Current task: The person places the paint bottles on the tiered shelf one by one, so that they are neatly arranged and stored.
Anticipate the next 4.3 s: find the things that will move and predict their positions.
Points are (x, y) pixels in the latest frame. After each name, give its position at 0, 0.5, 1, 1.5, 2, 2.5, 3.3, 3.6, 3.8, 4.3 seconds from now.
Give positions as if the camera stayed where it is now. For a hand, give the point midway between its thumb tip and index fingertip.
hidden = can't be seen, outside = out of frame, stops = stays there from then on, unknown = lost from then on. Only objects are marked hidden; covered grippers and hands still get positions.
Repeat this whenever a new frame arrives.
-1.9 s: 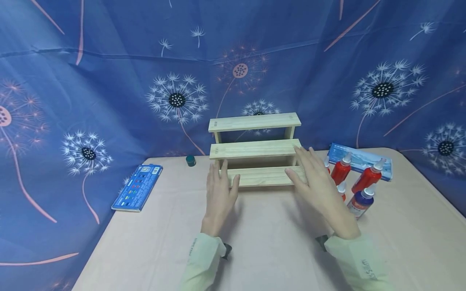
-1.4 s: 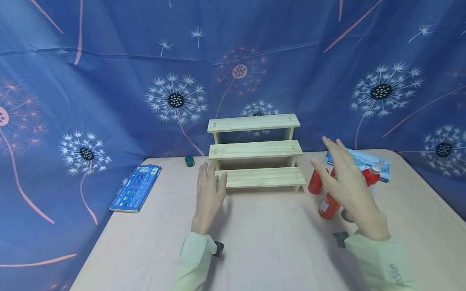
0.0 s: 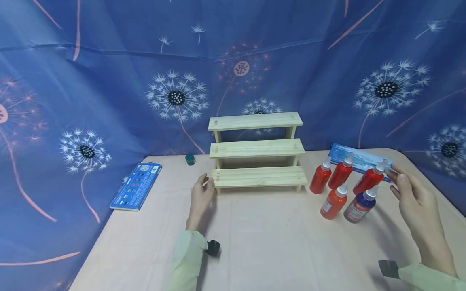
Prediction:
blue paint bottle: (360, 206) (360, 206) (360, 206) (360, 206) (360, 207) (362, 207) (363, 209) (356, 210) (350, 210) (323, 207)
right hand: (404, 170) (402, 179) (387, 191) (376, 200) (366, 199) (368, 198) (373, 200) (365, 200) (358, 200) (336, 196)

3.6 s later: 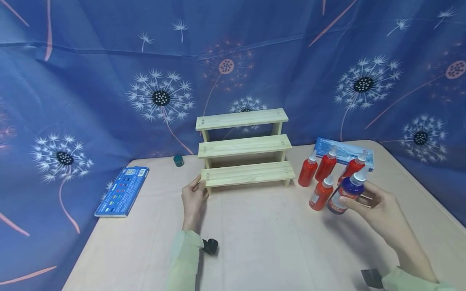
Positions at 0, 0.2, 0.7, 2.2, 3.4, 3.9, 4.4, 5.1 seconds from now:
blue paint bottle: (347, 193) (342, 192) (320, 191) (274, 164) (267, 133) stops
right hand: (350, 190) (344, 189) (323, 187) (276, 159) (267, 129) (267, 125) (267, 126) (289, 126)

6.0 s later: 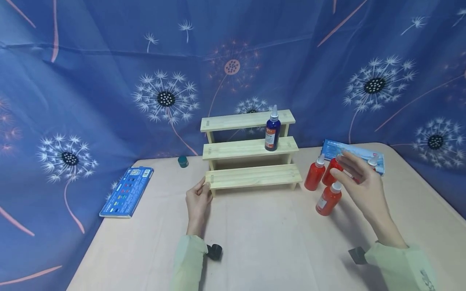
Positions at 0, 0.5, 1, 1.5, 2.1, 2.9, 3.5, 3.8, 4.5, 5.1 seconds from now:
orange paint bottle: (328, 200) (328, 200) (327, 198) (324, 199) (306, 188) (283, 174) (266, 164) (256, 157) (243, 143) (239, 136)
right hand: (345, 160) (341, 181) (333, 194) (328, 195) (311, 186) (287, 170) (270, 161) (260, 155) (245, 140) (240, 132)

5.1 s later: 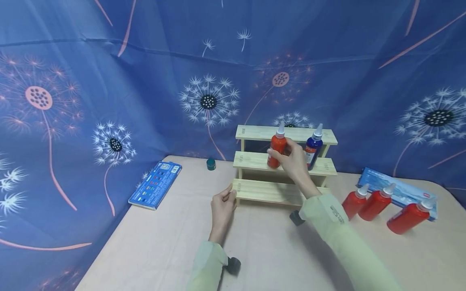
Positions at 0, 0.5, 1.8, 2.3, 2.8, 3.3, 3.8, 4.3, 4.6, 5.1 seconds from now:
right hand: (278, 144) (276, 145) (310, 175) (334, 194) (364, 208) (402, 219) (430, 227) (431, 217) (424, 210) (416, 212)

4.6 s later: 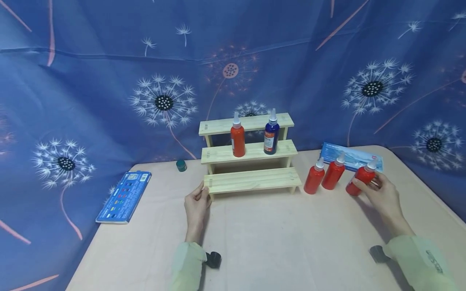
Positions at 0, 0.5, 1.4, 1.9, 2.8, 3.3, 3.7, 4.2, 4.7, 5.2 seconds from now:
red paint bottle: (361, 179) (361, 182) (339, 189) (316, 186) (284, 168) (281, 166) stops
right hand: (373, 175) (367, 178) (343, 184) (319, 181) (286, 162) (282, 161) (283, 161) (297, 158) (325, 146) (363, 148)

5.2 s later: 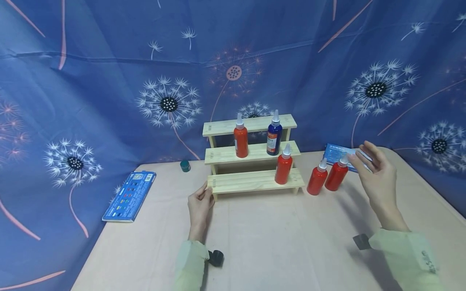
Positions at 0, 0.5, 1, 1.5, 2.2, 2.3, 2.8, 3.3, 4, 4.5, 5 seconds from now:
red paint bottle: (336, 175) (336, 175) (333, 172) (336, 176) (342, 181) (338, 183) (303, 192) (276, 190) (252, 176) (247, 170) (247, 169)
right hand: (366, 149) (360, 163) (346, 165) (348, 169) (355, 176) (352, 178) (317, 184) (287, 181) (262, 169) (256, 163) (254, 164)

